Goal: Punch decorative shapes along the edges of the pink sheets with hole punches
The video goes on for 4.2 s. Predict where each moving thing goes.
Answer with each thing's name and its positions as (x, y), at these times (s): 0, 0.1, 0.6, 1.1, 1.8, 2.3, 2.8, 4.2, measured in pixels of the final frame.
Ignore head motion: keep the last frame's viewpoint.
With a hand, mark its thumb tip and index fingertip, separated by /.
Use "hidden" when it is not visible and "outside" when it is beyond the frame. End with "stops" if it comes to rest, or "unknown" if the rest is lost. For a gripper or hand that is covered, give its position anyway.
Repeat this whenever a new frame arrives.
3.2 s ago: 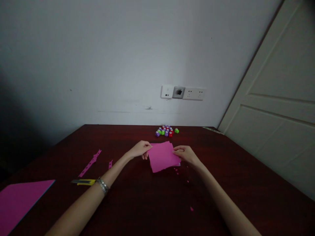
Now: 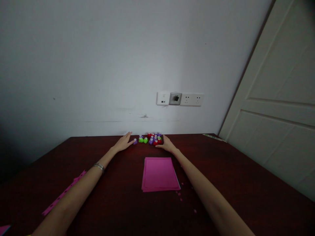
left hand: (135, 141)/(132, 133) (136, 140)/(132, 132) (153, 143)/(154, 138) (140, 142)/(141, 135) (141, 150)/(147, 149) (135, 159)/(144, 152) (148, 160)/(150, 159) (134, 144)/(131, 143)
right hand: (157, 146)/(160, 135) (157, 146)/(159, 136) (157, 143)/(160, 136) (164, 143)/(166, 137) (179, 155)/(176, 153) (180, 157)/(178, 157) (175, 157)/(175, 158) (177, 154)/(176, 156)

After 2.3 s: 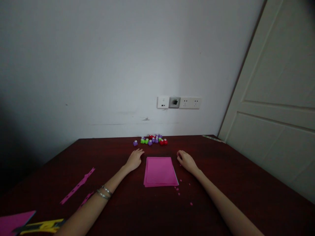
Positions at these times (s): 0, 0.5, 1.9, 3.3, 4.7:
purple hole punch: (135, 143) (135, 143) (135, 143) (154, 150) (172, 158)
left hand: (138, 158)/(145, 152) (149, 158)/(151, 158) (137, 145)/(134, 143) (155, 154)/(153, 152) (153, 161)/(151, 156)
right hand: (179, 156)/(177, 157) (174, 156)/(173, 157) (175, 153)/(175, 156) (170, 149)/(168, 153) (174, 155)/(171, 159)

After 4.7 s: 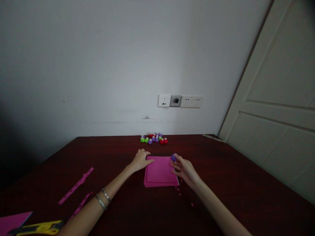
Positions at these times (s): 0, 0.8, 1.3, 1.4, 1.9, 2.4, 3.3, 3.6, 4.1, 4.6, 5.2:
pink paper sheet: (161, 169) (161, 169) (157, 161) (157, 158) (158, 152) (160, 155) stops
purple hole punch: (174, 158) (171, 160) (177, 156) (180, 156) (181, 165) (181, 166) stops
left hand: (153, 160)/(151, 155) (152, 158)/(152, 159) (148, 149)/(149, 152) (147, 147)/(148, 149) (146, 143)/(147, 145) (148, 144)/(148, 146) stops
right hand: (175, 155)/(173, 159) (172, 157)/(171, 161) (178, 154)/(177, 157) (181, 154)/(180, 157) (181, 162)/(181, 167) (181, 162)/(180, 169) (179, 163)/(179, 169) stops

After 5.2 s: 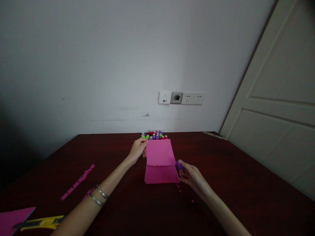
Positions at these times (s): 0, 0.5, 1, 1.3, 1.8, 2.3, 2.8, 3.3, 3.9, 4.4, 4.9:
pink paper sheet: (160, 153) (162, 153) (161, 152) (161, 151) (160, 150) (165, 152) (171, 153) (166, 147) (168, 151) (169, 152) (173, 156)
purple hole punch: (179, 165) (180, 163) (180, 163) (181, 163) (183, 162) (171, 169) (174, 165) (169, 170) stops
left hand: (148, 141)/(149, 143) (150, 142)/(151, 144) (149, 141)/(150, 143) (149, 141)/(150, 143) (148, 140)/(149, 142) (152, 143)/(152, 144) (162, 151)/(164, 151) (157, 146)/(158, 148) (160, 148)/(161, 150) (161, 149)/(163, 151) (164, 152)/(165, 156)
right hand: (179, 161)/(178, 167) (180, 160)/(179, 166) (180, 161)/(179, 165) (180, 160)/(181, 166) (183, 159)/(182, 164) (174, 167)/(170, 169) (175, 166)/(173, 164) (172, 166)/(166, 169) (171, 166)/(165, 171) (170, 166)/(166, 171) (169, 169)/(166, 173)

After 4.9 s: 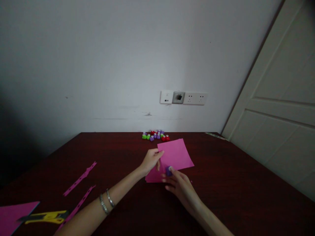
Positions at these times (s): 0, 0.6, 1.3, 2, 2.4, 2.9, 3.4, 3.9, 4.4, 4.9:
pink paper sheet: (174, 155) (176, 156) (176, 157) (177, 158) (178, 158) (177, 158) (175, 153) (161, 151) (163, 166) (162, 166)
purple hole punch: (169, 171) (168, 173) (168, 174) (169, 174) (169, 174) (170, 175) (168, 174) (176, 171) (187, 160) (187, 157)
left hand: (165, 151)/(166, 156) (165, 153)/(165, 159) (167, 154)/(165, 159) (167, 154)/(165, 160) (168, 154)/(165, 161) (168, 155)/(165, 161) (165, 151)/(165, 156) (153, 147)/(153, 151) (156, 160)/(154, 165) (151, 163)/(147, 169)
right hand: (170, 168)/(167, 173) (169, 169)/(167, 174) (169, 170)/(166, 174) (170, 170)/(167, 175) (170, 170)/(167, 176) (170, 170)/(167, 177) (168, 170)/(168, 174) (177, 168)/(175, 170) (184, 161)/(183, 163) (184, 158)/(185, 156)

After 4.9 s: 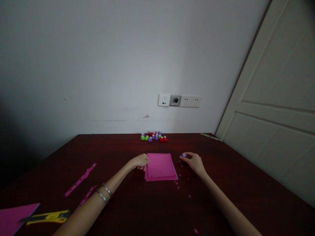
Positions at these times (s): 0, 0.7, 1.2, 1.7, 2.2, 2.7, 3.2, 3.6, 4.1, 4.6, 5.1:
purple hole punch: (184, 156) (180, 149) stops
green hole punch: (143, 138) (143, 138) (143, 138) (143, 138) (143, 137) (143, 137) (146, 134) (154, 142) (158, 154) (161, 160) (163, 168)
left hand: (150, 162)/(146, 168) (149, 164)/(145, 168) (146, 149)/(144, 153) (141, 140)/(140, 138) (144, 140)/(142, 137) (144, 140)/(143, 139) (147, 135)/(145, 134) (153, 145)/(153, 142) (157, 158)/(158, 154) (160, 164)/(163, 159) (164, 172)/(167, 169)
right hand: (181, 157)/(183, 155) (177, 149)/(179, 148) (177, 159)/(177, 160) (178, 160)/(177, 162) (178, 161)/(176, 162) (177, 162)/(176, 163) (177, 162)/(176, 163) (178, 162)/(177, 163) (178, 161)/(177, 162) (167, 157)/(168, 167) (163, 165)/(165, 175)

